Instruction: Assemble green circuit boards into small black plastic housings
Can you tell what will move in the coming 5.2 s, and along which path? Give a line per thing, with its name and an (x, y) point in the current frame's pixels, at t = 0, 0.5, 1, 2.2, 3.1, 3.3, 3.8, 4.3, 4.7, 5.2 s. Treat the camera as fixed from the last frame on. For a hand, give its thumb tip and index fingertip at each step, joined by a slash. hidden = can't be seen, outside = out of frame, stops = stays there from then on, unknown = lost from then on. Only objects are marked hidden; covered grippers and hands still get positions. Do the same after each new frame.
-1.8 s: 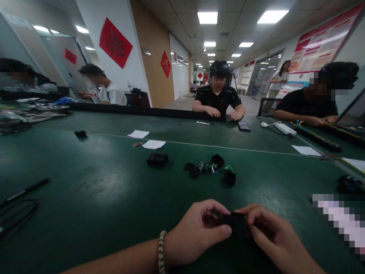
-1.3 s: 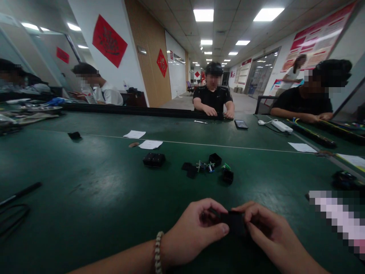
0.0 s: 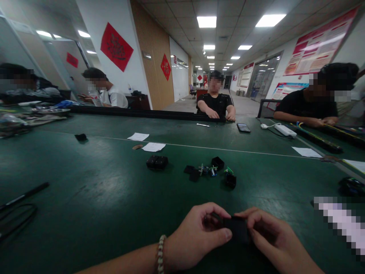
right hand: (248, 232)/(249, 238) (246, 230)/(249, 237) (246, 234)/(248, 237) (246, 236)/(248, 242) (246, 236)/(249, 244) (245, 234)/(249, 244) (245, 234)/(250, 244) (246, 239)/(250, 246) (245, 240)/(249, 245) (246, 236)/(248, 239)

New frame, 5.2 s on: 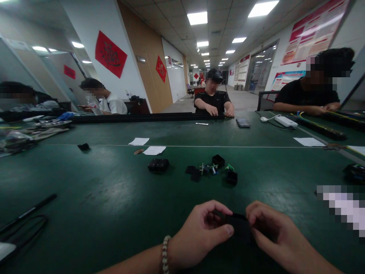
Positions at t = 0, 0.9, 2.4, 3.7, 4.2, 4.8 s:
left hand: (239, 234)/(232, 218) (238, 231)/(231, 218) (237, 232)/(231, 217) (237, 228)/(233, 214) (236, 227)/(230, 215) (235, 225)/(232, 213)

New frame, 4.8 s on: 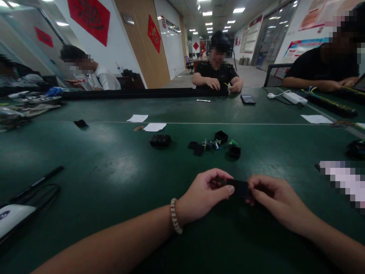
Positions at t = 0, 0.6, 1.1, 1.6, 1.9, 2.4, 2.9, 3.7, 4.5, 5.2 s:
small black plastic housing: (238, 190) (239, 189) (240, 192) (240, 191) (236, 186) (233, 182) (234, 180) (228, 177) (222, 176) (227, 180)
green circuit board with blue component: (215, 145) (215, 145) (215, 142) (216, 146) (234, 150) (254, 167) (254, 170) (248, 179) (249, 174) (244, 173)
left hand: (235, 190)/(232, 181) (237, 192)/(234, 182) (238, 196)/(236, 184) (239, 196)/(236, 183) (236, 197)/(232, 183) (231, 195)/(227, 178) (231, 192)/(231, 172) (236, 192)/(230, 164) (233, 186)/(226, 168) (233, 197)/(226, 172)
right hand: (246, 191)/(247, 194) (243, 171)/(242, 176) (217, 146)/(212, 140) (221, 151)/(221, 144) (232, 160)/(243, 152) (259, 162)/(253, 161) (260, 165)/(249, 162) (252, 182)/(245, 169) (251, 168)/(243, 164) (249, 177)/(241, 161)

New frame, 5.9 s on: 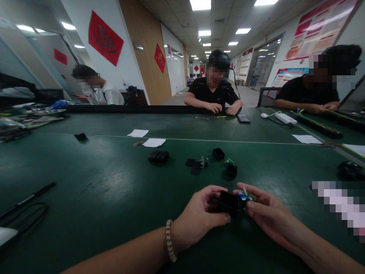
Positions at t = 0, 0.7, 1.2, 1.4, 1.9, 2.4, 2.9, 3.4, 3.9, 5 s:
right hand: (248, 207)/(238, 185) (247, 196)/(238, 185) (247, 197)/(238, 185) (246, 198)/(238, 185) (246, 198)/(239, 186) (247, 199)/(239, 187) (247, 200)/(239, 187) (247, 199)/(239, 186) (247, 197)/(239, 186) (249, 193)/(241, 184)

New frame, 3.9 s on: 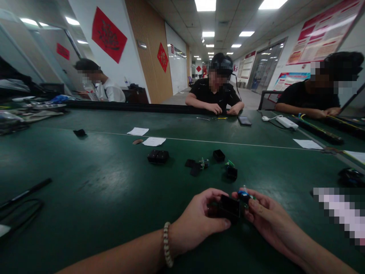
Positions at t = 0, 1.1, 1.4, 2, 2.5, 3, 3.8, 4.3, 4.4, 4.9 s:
right hand: (247, 201)/(239, 189) (249, 198)/(241, 187) (251, 196)/(242, 188) (254, 193)/(244, 187) (254, 193)/(246, 190) (252, 204)/(244, 184) (254, 200)/(248, 190) (250, 204)/(244, 189) stops

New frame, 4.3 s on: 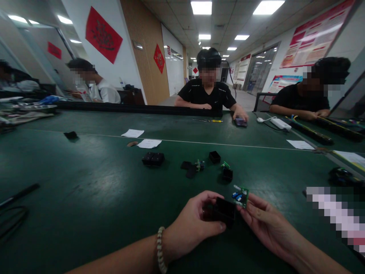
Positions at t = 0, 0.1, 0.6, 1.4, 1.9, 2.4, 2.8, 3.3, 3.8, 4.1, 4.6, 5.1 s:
green circuit board with blue component: (241, 196) (240, 197) (241, 196) (241, 197) (241, 197) (241, 197) (240, 198) (240, 200) (241, 201) (241, 201) (241, 204) (237, 205)
right hand: (246, 206)/(239, 191) (245, 209)/(238, 191) (246, 209)/(237, 190) (247, 203)/(236, 187) (249, 202)/(238, 188) (247, 200)/(237, 188) (246, 204)/(239, 193) (246, 209)/(238, 195) (246, 211)/(236, 196) (246, 212)/(236, 195) (246, 215)/(238, 197) (240, 220)/(235, 202)

